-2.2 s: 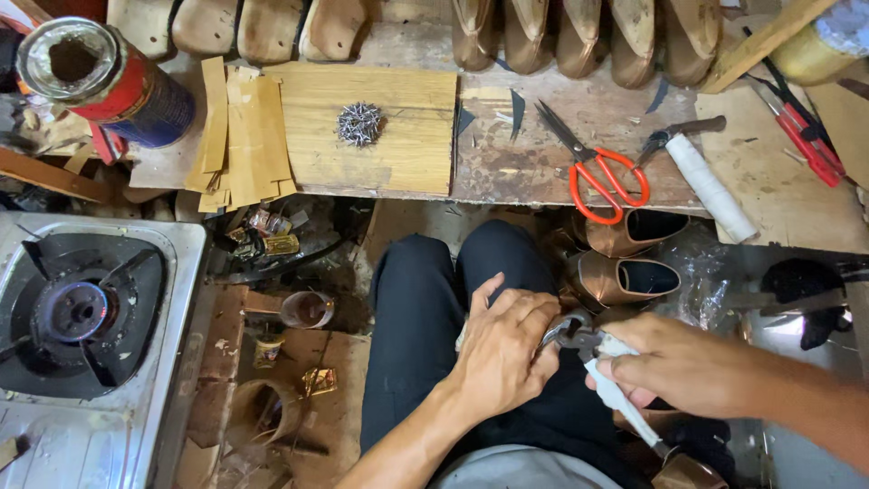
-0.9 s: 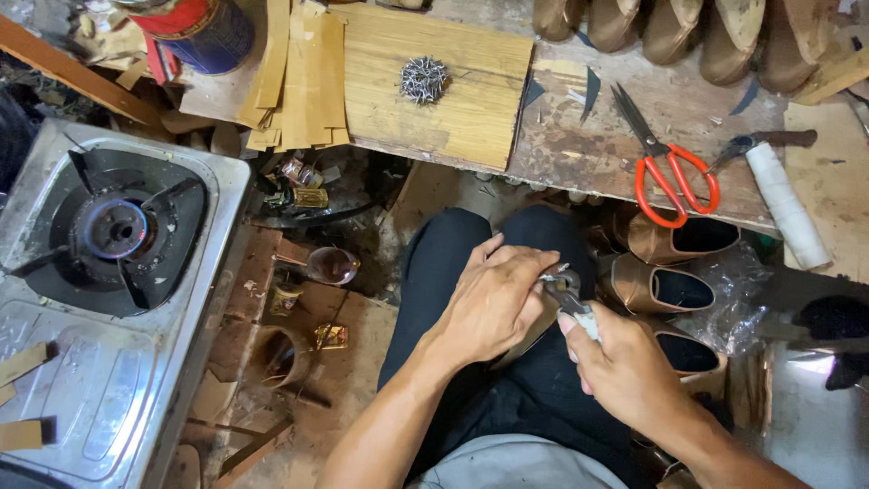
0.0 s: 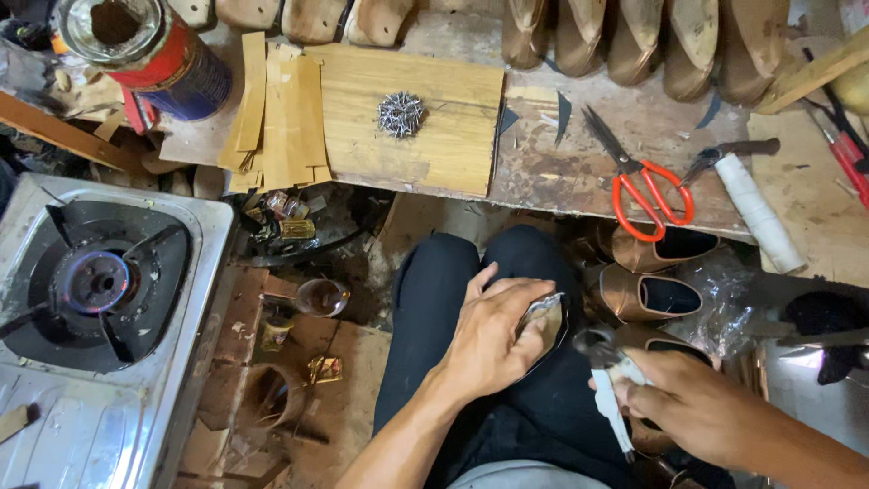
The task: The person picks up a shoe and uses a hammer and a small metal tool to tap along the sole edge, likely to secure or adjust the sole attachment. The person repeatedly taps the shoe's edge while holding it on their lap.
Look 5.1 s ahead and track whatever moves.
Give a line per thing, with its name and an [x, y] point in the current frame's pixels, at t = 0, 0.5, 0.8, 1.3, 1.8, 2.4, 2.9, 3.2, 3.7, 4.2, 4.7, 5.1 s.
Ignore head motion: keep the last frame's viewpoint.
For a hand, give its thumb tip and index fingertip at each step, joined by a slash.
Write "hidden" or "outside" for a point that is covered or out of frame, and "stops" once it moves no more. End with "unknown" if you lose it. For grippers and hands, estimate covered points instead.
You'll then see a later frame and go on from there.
bronze shoe on a wooden last: [538, 326] [555, 352] [556, 358] [546, 346] [539, 335] [544, 347] [558, 377] [563, 385] [549, 368] [550, 352] [545, 341] [543, 337]
pincers with white-wrapped handles: [610, 378] [630, 380] [643, 386] [632, 366] [595, 351] [621, 373] [636, 409] [659, 427] [643, 396] [615, 379] [600, 358] [598, 352]
left hand: [536, 331]/[551, 289] [559, 371]/[582, 319] [563, 378]/[584, 323] [556, 367]/[576, 305] [540, 343]/[560, 291] [549, 356]/[570, 311] [564, 393]/[590, 343] [577, 414]/[607, 362] [561, 389]/[586, 334] [547, 368]/[574, 322] [544, 338]/[563, 307] [544, 330]/[564, 301]
right hand: [607, 380]/[604, 383] [630, 388]/[627, 384] [628, 394]/[643, 407] [620, 377]/[619, 377] [573, 361]/[588, 371] [613, 379]/[600, 389] [634, 418]/[627, 420] [682, 449]/[664, 433] [637, 411]/[644, 401] [592, 388]/[604, 382] [580, 368]/[596, 371] [577, 360]/[598, 379]

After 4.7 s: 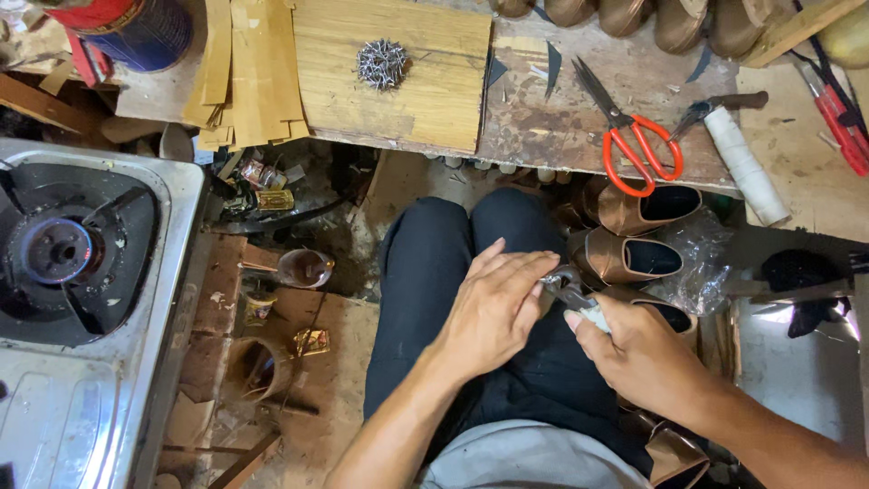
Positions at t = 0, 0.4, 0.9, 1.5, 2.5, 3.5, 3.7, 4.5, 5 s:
bronze shoe on a wooden last: [535, 296] [533, 293] [515, 313] [516, 310] [518, 301] [500, 286] [504, 292] [511, 301] [508, 303]
pincers with white-wrapped handles: [589, 311] [588, 305] [577, 307] [567, 331] [530, 379] stops
small metal nail: hidden hidden hidden hidden hidden [430, 50] [450, 106] [514, 277] [508, 273]
left hand: [534, 293]/[553, 261] [534, 286]/[554, 256] [523, 283]/[533, 264] [519, 275]/[525, 260] [507, 284]/[509, 251] [492, 274]/[491, 238] [492, 279]/[496, 247] [513, 286]/[515, 255] [509, 283]/[509, 258]
right hand: [569, 323]/[584, 325] [566, 315]/[586, 334] [565, 323]/[576, 322] [563, 347]/[565, 331] [510, 137]/[506, 128] [418, 57]/[424, 62] [509, 220]/[504, 228] [532, 276]/[528, 285] [529, 275]/[518, 280]

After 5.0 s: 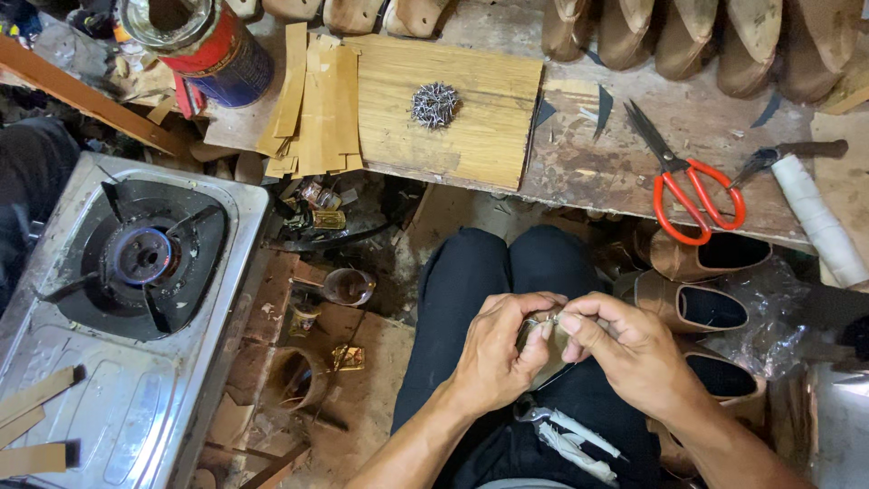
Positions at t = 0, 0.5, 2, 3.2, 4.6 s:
hammer with white-wrapped handle: [812, 209] [812, 209] [669, 436] [650, 395] [675, 385]
small metal nail: [549, 318] [544, 321] [577, 319] [559, 316] [565, 313]
left hand: [547, 330]/[548, 304] [547, 330]/[548, 311] [556, 333]/[558, 325] [554, 329]/[559, 303] [546, 333]/[551, 304]
right hand: [570, 322]/[558, 325] [566, 323]/[556, 324] [644, 439]/[655, 397] [623, 424]/[630, 400] [652, 407]/[666, 395]

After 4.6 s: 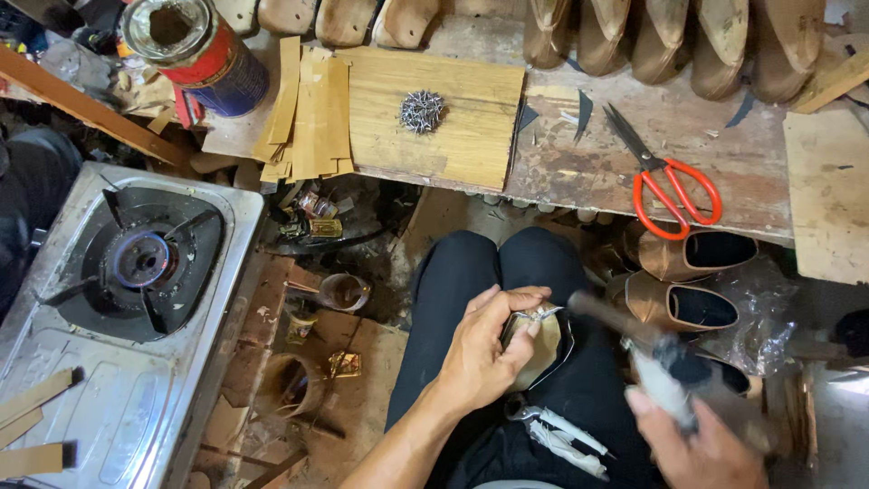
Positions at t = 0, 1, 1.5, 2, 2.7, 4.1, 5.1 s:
bronze shoe on a wooden last: [539, 348] [533, 296] [518, 379] [524, 402] [530, 405] [510, 313] [503, 306]
pincers with white-wrapped handles: [559, 435] [559, 435] [559, 435] [559, 435] [559, 435] [784, 383] [593, 318]
hammer with white-wrapped handle: [663, 383] [774, 233] stops
left hand: [532, 331]/[537, 303] [432, 250]/[437, 213] [481, 364]/[495, 339] [476, 385]/[481, 375] [478, 373]/[555, 385] [554, 346]/[547, 315] [556, 328]/[548, 308]
right hand: [641, 405]/[656, 394] [585, 362]/[584, 328] [584, 375]/[568, 359] [580, 396]/[580, 388] [580, 378]/[570, 375] [670, 398]/[676, 308] [578, 332]/[574, 309]

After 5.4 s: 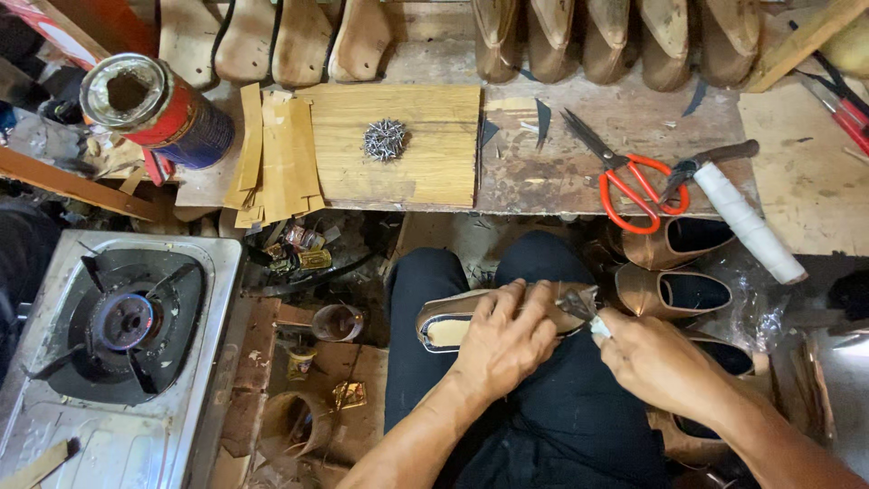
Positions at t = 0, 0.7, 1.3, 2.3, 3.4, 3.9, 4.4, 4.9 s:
bronze shoe on a wooden last: [502, 315] [499, 313] [498, 311] [494, 283] [492, 275] [498, 276] [498, 268] [495, 274]
pincers with white-wrapped handles: [595, 322] [630, 324] [597, 329] [483, 372] [488, 349] [510, 346] [503, 335] [497, 323]
left hand: [553, 339]/[541, 319] [549, 343]/[534, 319] [548, 343]/[537, 313] [446, 338]/[433, 313] [458, 328]/[457, 298] [463, 333]/[459, 298] [470, 307]/[459, 295] [448, 320]/[444, 281]
right hand: [594, 345]/[603, 342] [608, 319]/[594, 326] [572, 334]/[582, 351] [486, 376]/[474, 360] [509, 372]/[504, 335] [520, 360]/[507, 330] [526, 350]/[520, 321] [502, 340]/[514, 337]

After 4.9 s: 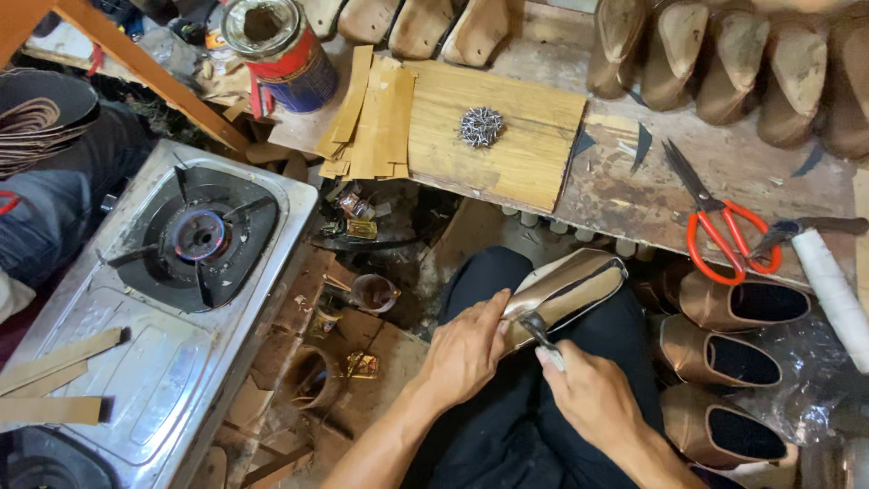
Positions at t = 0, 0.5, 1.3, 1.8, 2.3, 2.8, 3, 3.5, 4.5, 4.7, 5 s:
bronze shoe on a wooden last: [557, 299] [556, 297] [570, 363] [367, 256] [220, 230] [490, 355] [564, 392] [587, 399] [589, 407] [575, 401] [579, 401]
pincers with white-wrapped handles: [549, 348] [596, 417] [671, 354] [454, 283] [278, 215] [596, 336] [633, 396] [630, 371] [641, 372] [636, 377] [639, 399]
left hand: [497, 331]/[503, 291] [499, 332]/[502, 288] [469, 339]/[466, 286] [489, 338]/[471, 297] [404, 305]/[413, 280] [485, 319]/[483, 284] [583, 372]/[563, 312] [604, 384]/[594, 313] [615, 377]/[606, 325] [591, 359]/[596, 315] [595, 356]/[597, 320]
right hand: [543, 365]/[555, 366] [560, 391]/[561, 369] [620, 379]/[628, 339] [433, 293]/[434, 250] [263, 235]/[264, 199] [578, 356]/[583, 351] [636, 413]/[616, 394] [677, 406]/[636, 357] [699, 420]/[657, 360] [660, 402]/[632, 336] [626, 410]/[624, 375]

